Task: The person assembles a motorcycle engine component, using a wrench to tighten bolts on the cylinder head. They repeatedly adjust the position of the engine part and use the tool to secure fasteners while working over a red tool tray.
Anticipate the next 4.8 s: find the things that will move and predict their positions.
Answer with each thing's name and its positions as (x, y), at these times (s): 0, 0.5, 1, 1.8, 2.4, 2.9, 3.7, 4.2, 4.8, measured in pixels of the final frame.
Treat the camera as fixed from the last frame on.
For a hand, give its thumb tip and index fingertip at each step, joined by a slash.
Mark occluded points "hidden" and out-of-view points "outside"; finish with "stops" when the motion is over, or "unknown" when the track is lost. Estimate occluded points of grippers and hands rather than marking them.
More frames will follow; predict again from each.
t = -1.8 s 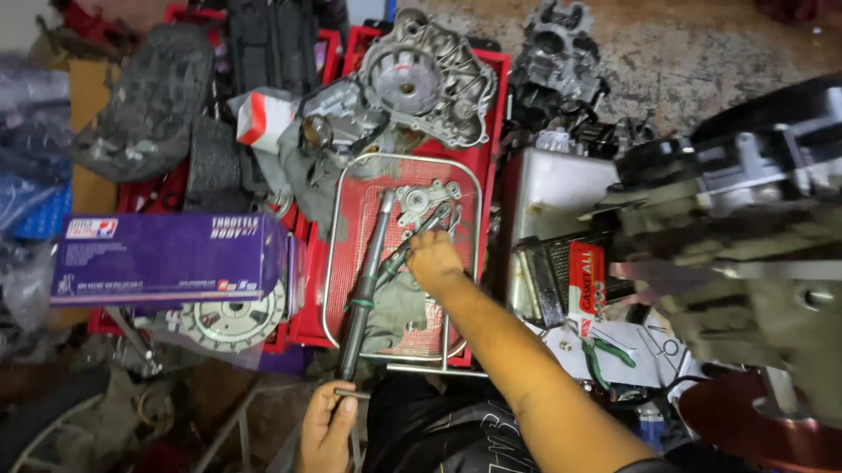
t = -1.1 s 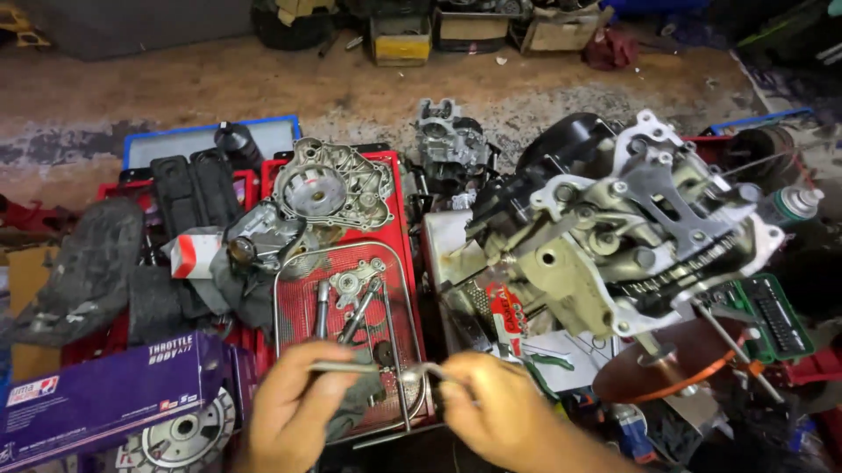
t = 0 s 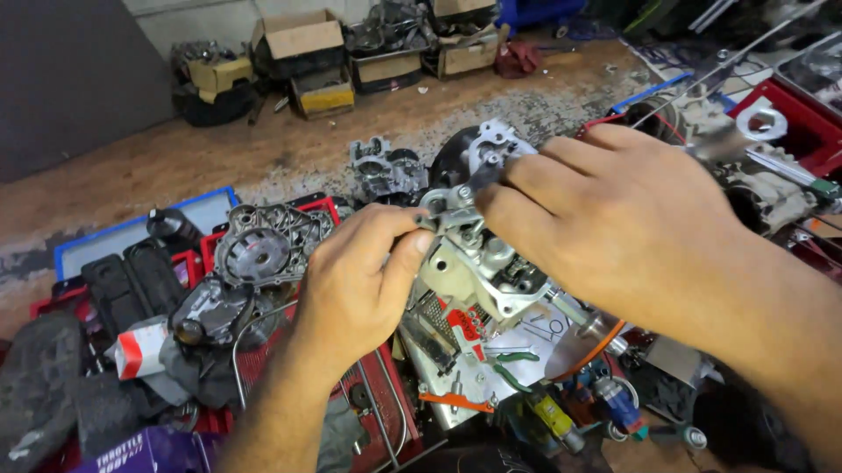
silver ring wrench: (605, 171) (598, 160) (603, 156) (543, 112) (519, 109) (542, 121) (605, 252) (566, 330) (600, 248)
hex key with silver handle: (424, 221) (438, 209) (444, 207) (443, 210) (447, 214) (447, 215) (447, 213) (442, 214) (436, 211)
left hand: (418, 237)/(423, 223) (431, 223)/(431, 211) (435, 210)/(445, 197) (435, 209)/(444, 197) (437, 212)/(444, 202) (437, 213)/(444, 200) (442, 216)/(446, 204) (447, 224)/(440, 210) (439, 220)/(445, 201)
right hand: (511, 201)/(492, 193) (530, 180)/(514, 186) (533, 179)/(519, 185) (495, 159)/(472, 160) (501, 155)/(448, 166) (542, 183)/(458, 167) (637, 280)/(507, 202) (548, 351)/(561, 311) (654, 290)/(611, 232)

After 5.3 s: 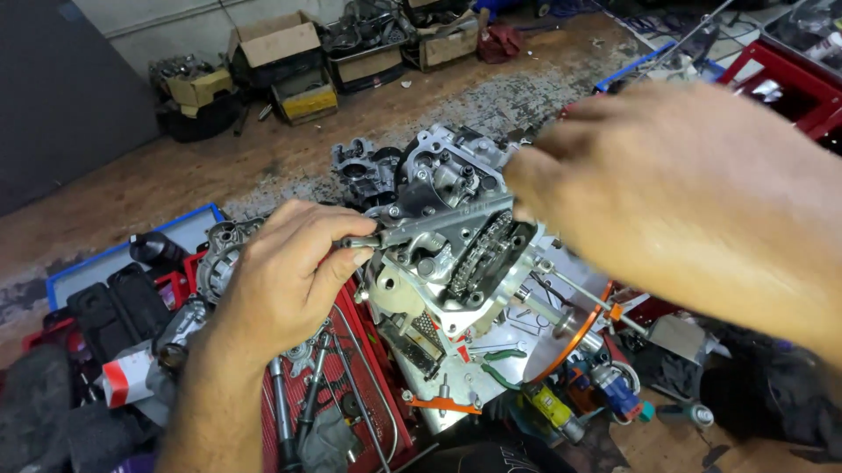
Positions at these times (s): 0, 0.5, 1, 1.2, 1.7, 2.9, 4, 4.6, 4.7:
silver ring wrench: (533, 194) (509, 213) (517, 254) (513, 246) (485, 176) (373, 290) (297, 391) stops
hex key with silver handle: (360, 242) (367, 240) (362, 242) (365, 243) (364, 246) (248, 321) hidden hidden hidden
left hand: (368, 251)/(367, 226) (385, 245)/(370, 232) (364, 245)/(363, 232) (378, 253)/(374, 233) (375, 249)/(370, 236) (264, 322)/(261, 312) (372, 275)/(365, 256) stops
right hand: (557, 235)/(539, 197) (484, 239)/(568, 202) (478, 268)/(576, 278) (484, 252)/(578, 273) (465, 210)/(545, 174) (579, 268)/(560, 244) (580, 343)/(575, 326) (447, 263)/(442, 227) (448, 262)/(444, 228)

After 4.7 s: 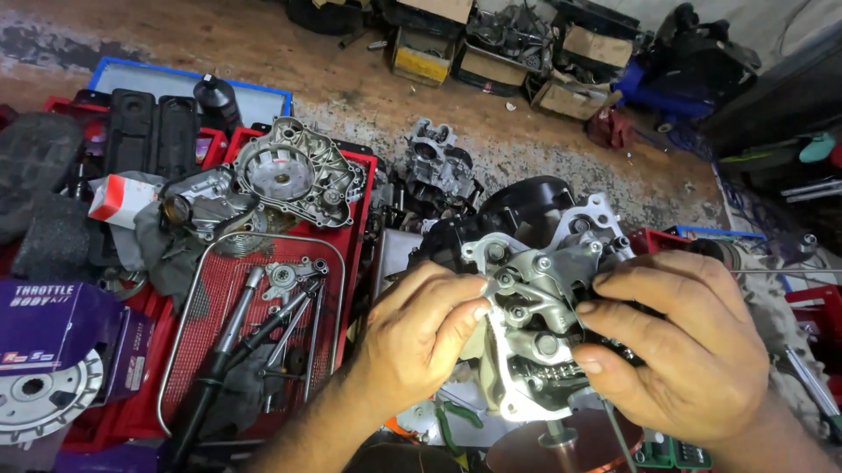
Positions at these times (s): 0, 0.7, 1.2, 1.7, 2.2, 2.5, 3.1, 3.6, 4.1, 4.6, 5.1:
silver ring wrench: (287, 335) (287, 335) (287, 335) (284, 317) (279, 319) (268, 333) (349, 460) outside (632, 438) (646, 415) (699, 343)
hex key with silver handle: hidden hidden hidden hidden hidden (230, 357) (236, 436) (482, 461) (422, 404) (426, 427) (507, 318)
thin metal feeler gauge: (489, 285) (487, 284) (282, 290) hidden hidden hidden hidden hidden hidden hidden hidden
left hand: (479, 306)/(481, 283) (478, 302)/(479, 274) (275, 299)/(280, 294) (254, 319)/(252, 310) (259, 376)/(248, 384) (231, 368)/(230, 358) (265, 365)/(272, 360) (265, 347)/(270, 347) (386, 432)/(405, 421) (445, 445)/(454, 401) (492, 315)/(501, 304)

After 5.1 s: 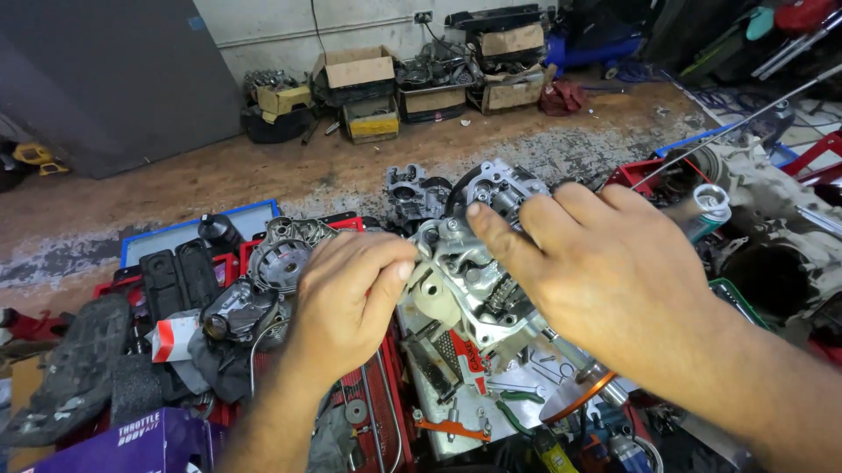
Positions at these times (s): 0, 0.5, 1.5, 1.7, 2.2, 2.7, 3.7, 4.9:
silver ring wrench: (579, 226) (563, 217) (565, 221) (572, 221) (569, 228) (562, 244) (552, 235) (558, 269)
hex key with silver handle: (416, 263) (416, 239) (410, 240) (400, 241) (421, 237) (418, 234) (429, 237) (418, 239)
left hand: (402, 264)/(411, 257) (403, 246)/(414, 233) (408, 243)/(408, 242) (409, 249)/(412, 227) (410, 244)/(421, 231) (407, 233)/(431, 232) (415, 230)/(439, 238) (408, 236)/(437, 242)
right hand: (546, 259)/(476, 210) (538, 246)/(470, 200) (527, 254)/(486, 206) (546, 248)/(486, 198) (541, 247)/(483, 198) (548, 279)/(475, 220) (480, 270)/(550, 273) (470, 280)/(538, 291)

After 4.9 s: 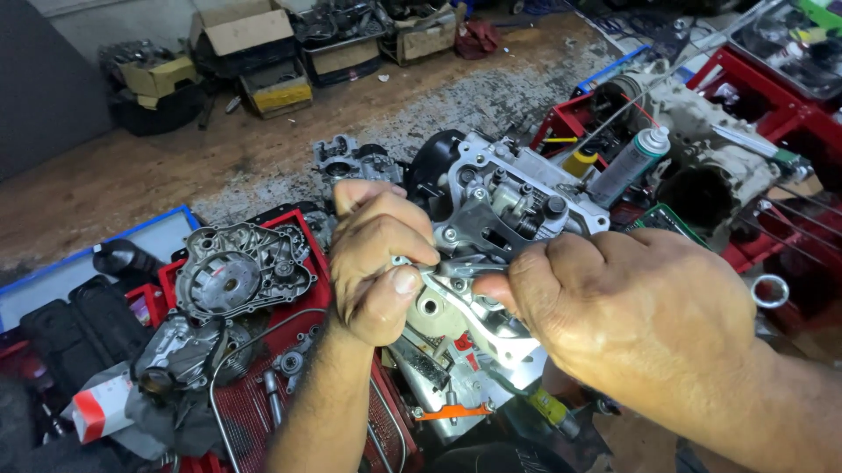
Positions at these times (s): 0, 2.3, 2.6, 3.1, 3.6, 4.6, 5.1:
silver ring wrench: (605, 279) (464, 211) (465, 192) (498, 172) (512, 173) (506, 168) (505, 167)
hex key with silver handle: (414, 265) (335, 222) (354, 212) (368, 204) (349, 203) (335, 221) (331, 224)
thin metal feeler gauge: hidden hidden hidden (325, 357) (391, 282) (401, 289) (406, 286)
left hand: (407, 270)/(434, 261) (274, 325)/(242, 291) (321, 431)/(309, 426) (327, 361)/(318, 350) (380, 306)/(370, 287) (402, 302)/(393, 284) (415, 292)/(406, 275)
right hand: (481, 296)/(566, 296) (375, 234)/(384, 209) (388, 226)/(420, 217) (414, 223)/(430, 180) (396, 218)/(414, 178) (382, 223)/(402, 177) (377, 225)/(395, 180)

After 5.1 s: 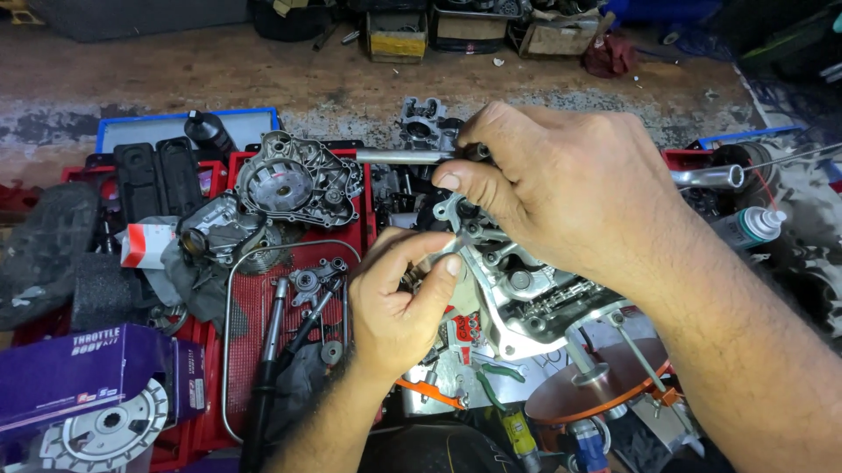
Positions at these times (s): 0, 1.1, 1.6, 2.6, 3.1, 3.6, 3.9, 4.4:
silver ring wrench: (603, 168) (614, 176) (626, 183) (654, 264) (681, 240) (667, 253) (670, 279) (679, 304)
hex key with silver handle: (401, 156) (414, 169) (417, 175) (440, 271) (457, 229) (449, 239) (457, 234) (466, 251)
thin metal feeler gauge: (445, 251) (469, 249) (476, 248) (314, 345) hidden hidden hidden hidden
left hand: (451, 261)/(449, 240) (463, 267)/(465, 243) (468, 269)/(471, 244) (308, 355)/(316, 343) (440, 274)/(447, 225) (424, 253)/(436, 242) (424, 233)/(462, 215) (439, 259)/(490, 210)
right hand: (445, 175)/(481, 139) (453, 190)/(493, 155) (459, 189)/(494, 151) (500, 261)/(523, 245) (484, 240)/(515, 236) (470, 243)/(500, 247) (526, 264)/(523, 258) (564, 323)/(550, 269)

